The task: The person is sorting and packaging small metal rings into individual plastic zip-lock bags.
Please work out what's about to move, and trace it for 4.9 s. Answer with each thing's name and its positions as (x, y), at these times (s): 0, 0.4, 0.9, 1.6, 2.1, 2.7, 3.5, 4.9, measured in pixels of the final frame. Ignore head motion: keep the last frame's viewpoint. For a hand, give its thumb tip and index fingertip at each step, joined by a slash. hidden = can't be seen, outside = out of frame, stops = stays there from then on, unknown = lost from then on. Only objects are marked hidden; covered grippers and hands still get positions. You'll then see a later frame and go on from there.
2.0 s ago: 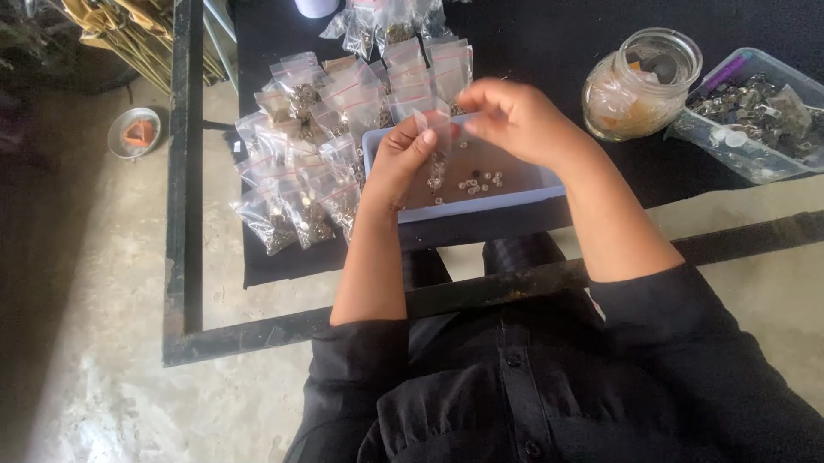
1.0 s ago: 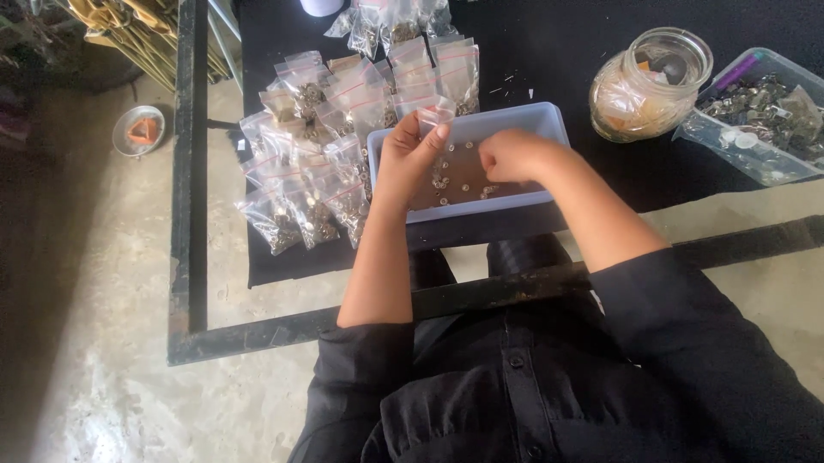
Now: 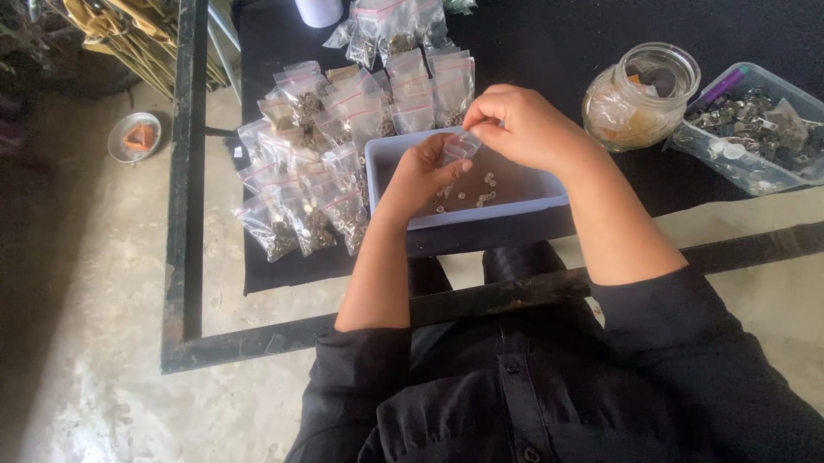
small clear zip-lock bag: (458, 149) (467, 152) (467, 152) (453, 92) (460, 108) stops
left hand: (475, 169)/(468, 149) (477, 177)/(478, 151) (477, 178)/(480, 165) (477, 188)/(480, 189) (476, 188)/(480, 191) (472, 181)/(474, 178) (470, 178)/(473, 173) (442, 144)/(445, 153)
right hand: (479, 128)/(468, 130) (473, 139)/(474, 137) (479, 140)/(480, 138) (471, 85)/(462, 83) (489, 92)/(485, 70) (647, 94)/(638, 104) (649, 78)/(637, 85) (451, 208)/(473, 145)

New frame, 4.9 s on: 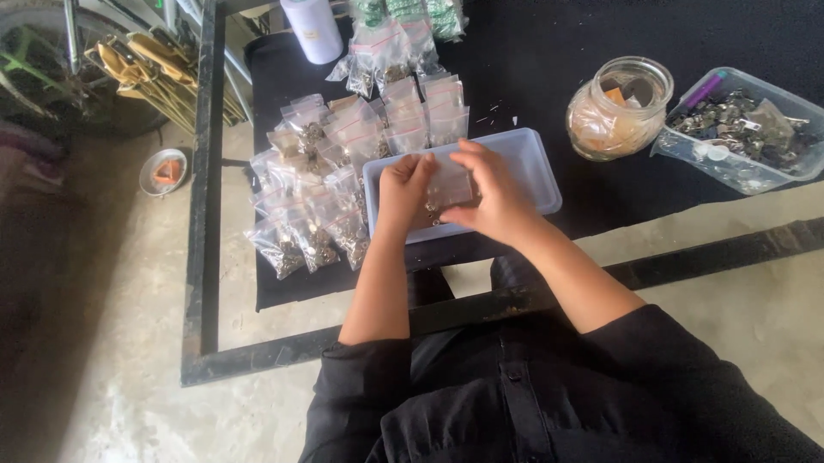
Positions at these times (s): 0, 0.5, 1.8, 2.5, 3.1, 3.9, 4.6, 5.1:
small clear zip-lock bag: (448, 181) (437, 179) (457, 158) (452, 152) (458, 174) (469, 174) (462, 171) (463, 167)
left hand: (431, 159)/(436, 167) (417, 155)/(425, 174) (431, 161)/(415, 125) (458, 170)/(456, 172) (452, 179)/(451, 178) (479, 192)/(472, 154) (478, 186)/(465, 153) (481, 184)/(465, 155)
right hand: (440, 217)/(456, 157) (448, 201)/(448, 163) (487, 151)/(485, 146) (464, 175)/(466, 171) (478, 189)/(472, 191) (459, 189)/(462, 176) (461, 175)/(465, 168) (479, 177)/(479, 174)

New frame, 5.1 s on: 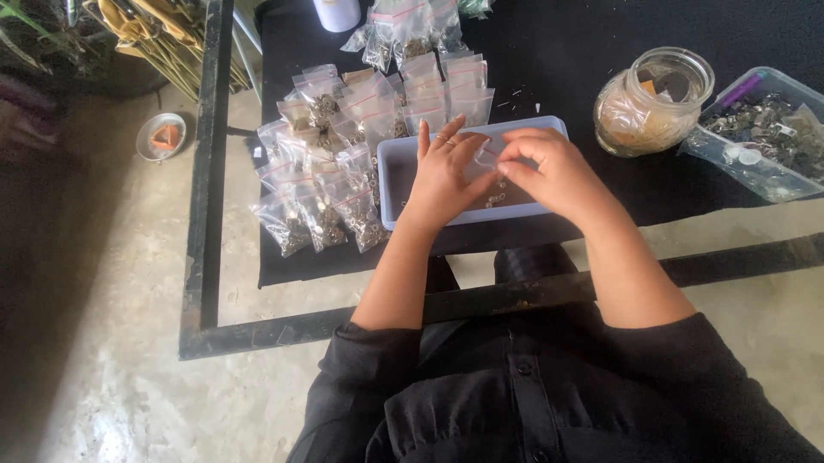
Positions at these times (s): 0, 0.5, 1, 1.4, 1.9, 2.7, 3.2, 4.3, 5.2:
small clear zip-lock bag: (487, 154) (401, 132) (401, 133) (408, 133) (417, 133) (417, 133) (420, 133) (479, 157) (440, 139)
left hand: (503, 174)/(488, 142) (411, 129)/(400, 105) (413, 130)/(408, 108) (424, 131)/(419, 113) (433, 131)/(425, 108) (435, 130)/(423, 102) (439, 131)/(428, 103) (495, 175)/(482, 137) (459, 137)/(441, 107)
right hand: (503, 167)/(504, 163) (445, 185)/(431, 178) (455, 207)/(462, 211) (479, 163)/(464, 183) (494, 193)/(489, 187) (497, 206)/(500, 215) (503, 204)/(500, 214) (508, 141)/(501, 137) (503, 132)/(491, 130)

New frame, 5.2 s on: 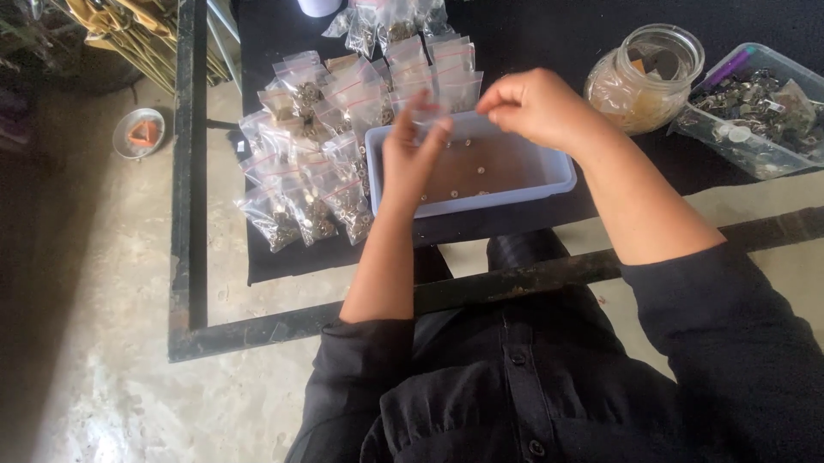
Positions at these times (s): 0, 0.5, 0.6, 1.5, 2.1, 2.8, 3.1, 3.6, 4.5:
small clear zip-lock bag: (427, 125) (351, 97) (330, 97) (401, 125) (409, 122) (411, 119) (410, 120) (412, 125) (443, 149)
left hand: (448, 122)/(428, 92) (368, 99)/(346, 69) (345, 96)/(324, 63) (419, 124)/(394, 92) (428, 126)/(404, 97) (430, 123)/(405, 94) (427, 124)/(405, 97) (428, 131)/(402, 101) (461, 160)/(443, 125)
right hand: (492, 116)/(479, 114) (474, 176)/(468, 185) (464, 183)/(458, 195) (474, 191)/(464, 199) (483, 160)/(475, 173) (475, 199)/(465, 208) (470, 162)/(455, 146) (483, 183)/(469, 178) (476, 144)/(476, 144)

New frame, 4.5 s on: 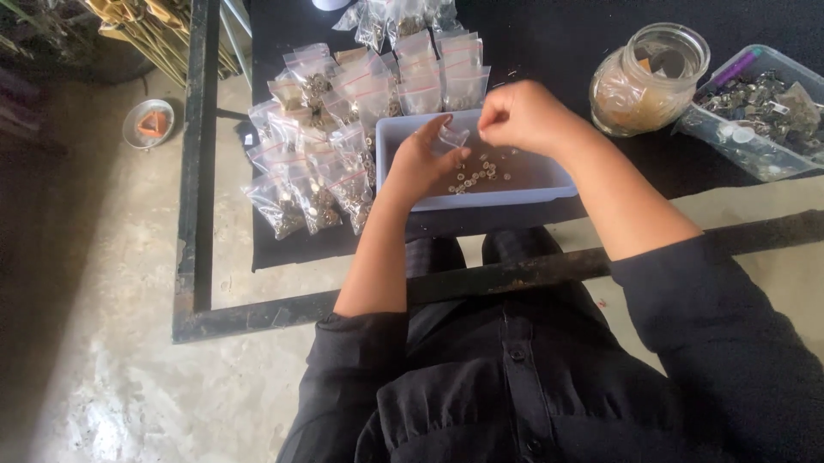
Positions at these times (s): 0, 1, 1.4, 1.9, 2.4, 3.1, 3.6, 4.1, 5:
small clear zip-lock bag: (449, 140) (394, 111) (370, 110) (376, 113) (369, 115) (403, 116) (435, 126) (455, 135) (414, 119)
left hand: (467, 152)/(451, 117) (411, 110)/(385, 83) (388, 114)/(356, 90) (393, 115)/(364, 89) (384, 116)/(356, 91) (420, 117)/(396, 87) (453, 134)/(433, 101) (473, 154)/(455, 111) (428, 118)/(412, 93)
right hand: (483, 135)/(482, 135) (456, 155)/(441, 155) (402, 189)/(416, 191) (463, 174)/(459, 183) (408, 192)/(413, 188) (489, 186)/(456, 156) (494, 173)/(493, 185) (480, 127)/(475, 122) (517, 151)/(526, 163)

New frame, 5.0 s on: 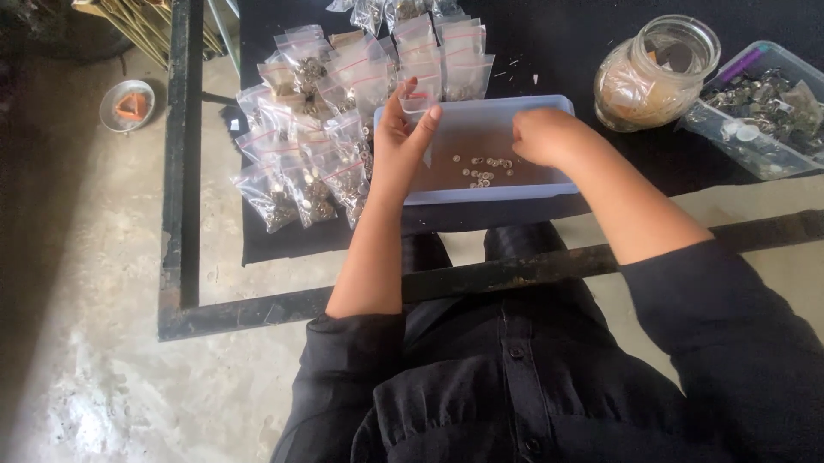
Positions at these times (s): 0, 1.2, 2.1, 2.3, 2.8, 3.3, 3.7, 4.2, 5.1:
small clear zip-lock bag: (418, 109) (409, 104) (415, 77) (412, 75) (414, 74) (414, 85) (413, 80) (452, 105) (425, 94)
left hand: (434, 109)/(416, 81) (427, 105)/(391, 83) (433, 72)/(408, 49) (431, 72)/(407, 48) (434, 71)/(410, 47) (434, 85)/(398, 61) (432, 72)/(414, 56) (474, 114)/(445, 67) (448, 95)/(413, 61)
right hand: (522, 145)/(530, 158) (535, 119)/(524, 110) (470, 182)/(471, 188) (487, 162)/(490, 168) (473, 184)/(471, 192) (509, 170)/(506, 182) (510, 166)/(496, 175) (500, 78)/(481, 82) (565, 129)/(573, 94)

